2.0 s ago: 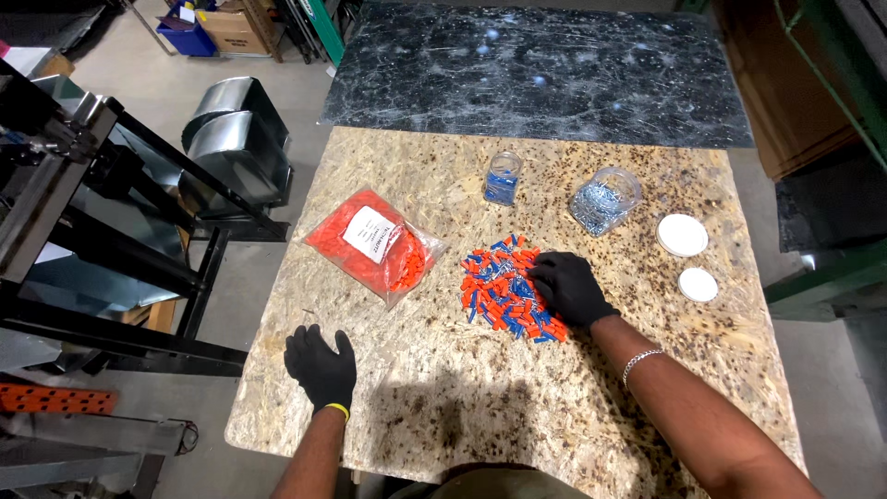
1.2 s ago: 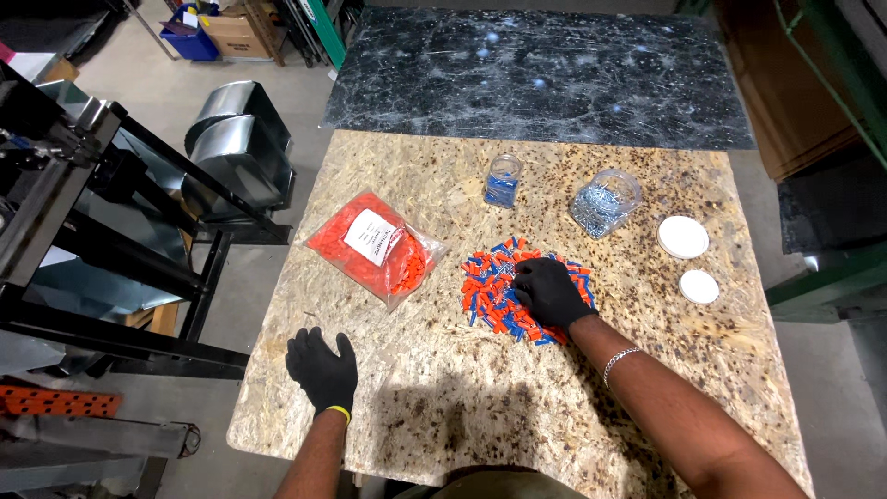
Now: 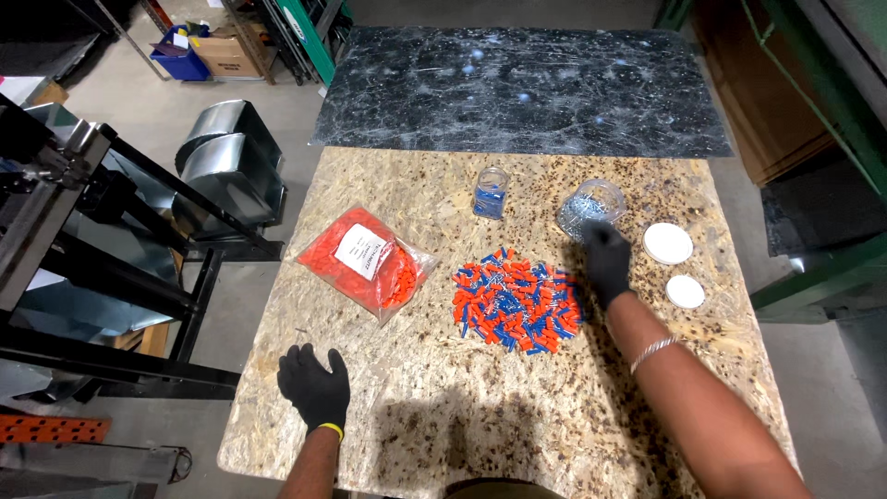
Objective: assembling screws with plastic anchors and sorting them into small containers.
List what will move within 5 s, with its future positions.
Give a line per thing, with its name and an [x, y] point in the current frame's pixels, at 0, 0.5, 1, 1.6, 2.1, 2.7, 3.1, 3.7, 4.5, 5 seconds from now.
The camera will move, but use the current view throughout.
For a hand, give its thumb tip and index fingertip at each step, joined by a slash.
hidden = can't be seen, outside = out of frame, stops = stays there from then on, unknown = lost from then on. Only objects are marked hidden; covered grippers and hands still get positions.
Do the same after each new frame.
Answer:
blue plastic anchor: hidden hidden hidden hidden hidden [513, 251] [505, 171] hidden hidden hidden
right hand: [580, 226]/[573, 227] [609, 217]/[603, 218] [514, 286]/[509, 284] [499, 296]/[508, 293] [499, 299]/[509, 297] [511, 247]/[506, 255] [503, 160]/[508, 167] [527, 214]/[530, 225] [510, 305]/[498, 294] [515, 300]/[514, 304]

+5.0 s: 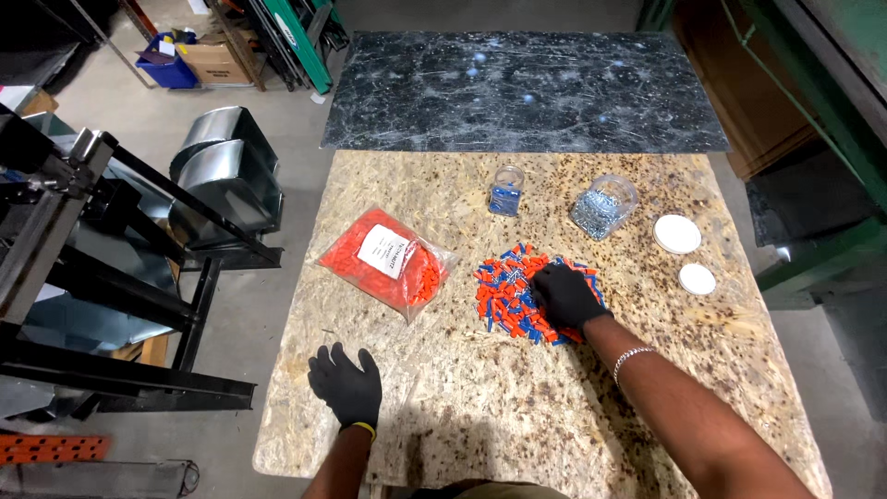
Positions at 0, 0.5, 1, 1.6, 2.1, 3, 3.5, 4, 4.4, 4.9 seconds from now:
blue plastic anchor: hidden hidden [537, 287] [543, 211] hidden hidden hidden hidden hidden hidden
blue plastic anchor: hidden hidden hidden hidden hidden hidden hidden [524, 251] [533, 188] hidden
right hand: [539, 292]/[538, 296] [537, 300]/[529, 294] [539, 279]/[540, 290] [539, 215]/[536, 217] [521, 171]/[521, 165] [494, 280]/[492, 282] [493, 284]/[499, 285] [532, 252]/[519, 254] [533, 187]/[532, 200] [533, 179]/[532, 173]

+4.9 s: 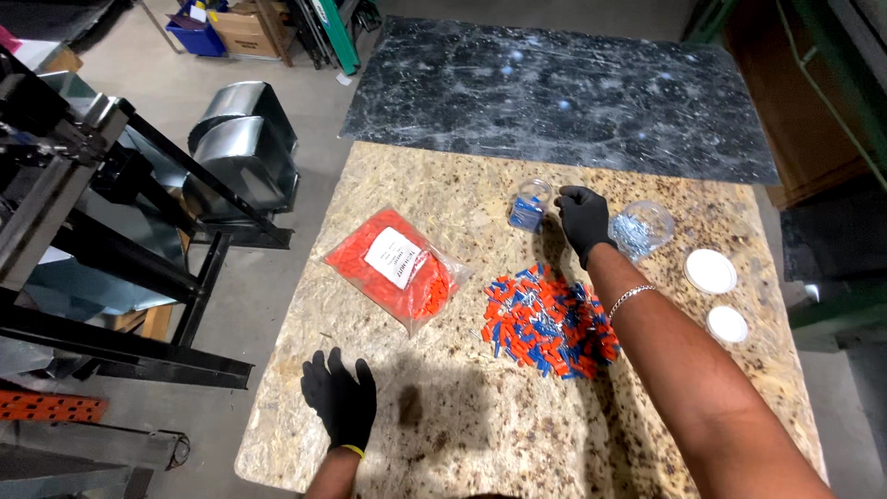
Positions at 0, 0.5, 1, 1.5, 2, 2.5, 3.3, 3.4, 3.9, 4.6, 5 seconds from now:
blue plastic anchor: hidden hidden hidden [589, 301] [582, 296] [563, 294] [542, 197] [542, 201] hidden hidden hidden
right hand: [560, 199]/[560, 192] [597, 266]/[592, 277] [591, 298]/[593, 284] [593, 307]/[595, 305] [581, 298]/[576, 294] [563, 300]/[560, 294] [544, 194]/[544, 188] [549, 196]/[549, 187] [585, 254]/[579, 251] [538, 271]/[532, 257] [541, 269]/[540, 262]

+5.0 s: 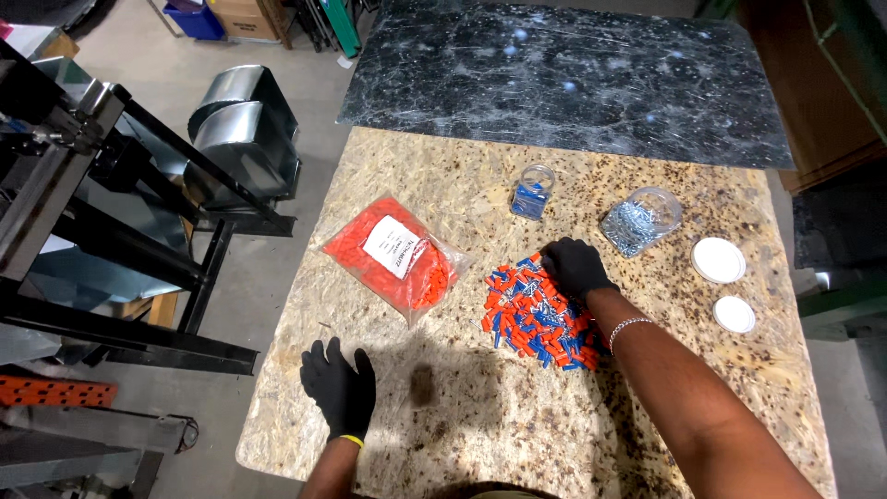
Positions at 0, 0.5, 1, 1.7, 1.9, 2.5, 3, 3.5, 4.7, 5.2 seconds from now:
right hand: [543, 257]/[542, 250] [570, 256]/[559, 256] [560, 226]/[557, 229] [562, 194]/[554, 194] [555, 228]/[552, 240] [553, 298]/[551, 291] [538, 316]/[531, 311] [551, 309]/[545, 308] [558, 181]/[553, 178] [527, 264]/[521, 252]

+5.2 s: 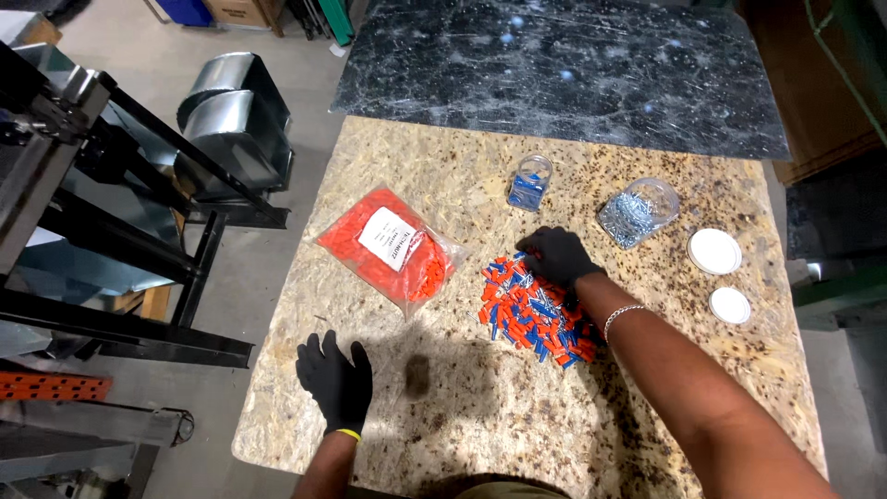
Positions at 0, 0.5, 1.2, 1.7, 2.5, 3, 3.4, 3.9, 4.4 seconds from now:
orange plastic anchor: hidden hidden hidden hidden hidden hidden hidden [590, 292] [590, 264]
right hand: [523, 257]/[518, 245] [521, 268]/[515, 260] [526, 279]/[526, 271] [539, 266]/[530, 267] [545, 161]/[551, 171] [580, 198]/[574, 208] [624, 289]/[613, 290] [590, 294]/[587, 284] [592, 268]/[580, 265]

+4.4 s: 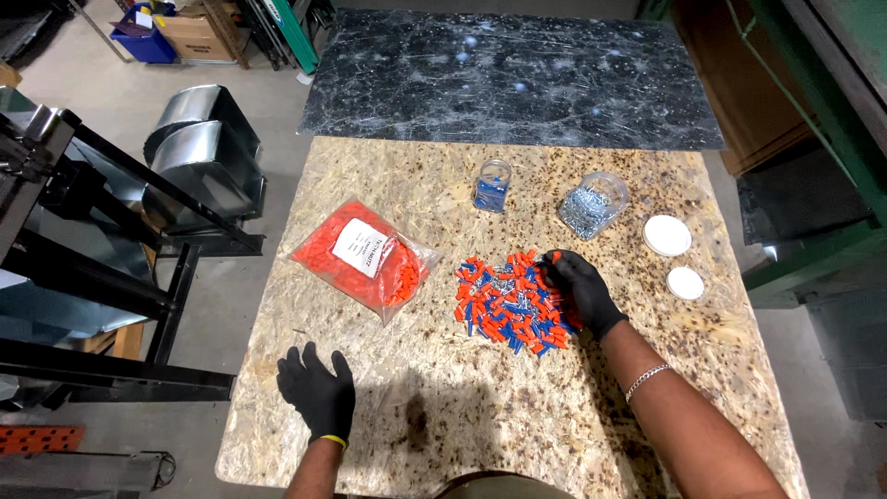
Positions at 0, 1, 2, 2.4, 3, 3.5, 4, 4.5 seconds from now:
orange plastic anchor: hidden hidden hidden [491, 262] [508, 251] hidden hidden hidden
right hand: [557, 260]/[546, 258] [451, 258]/[441, 256] [475, 277]/[471, 265] [491, 264]/[487, 271] [515, 252]/[502, 246] [421, 270]/[424, 282] [478, 243]/[472, 243] [461, 303]/[453, 296]

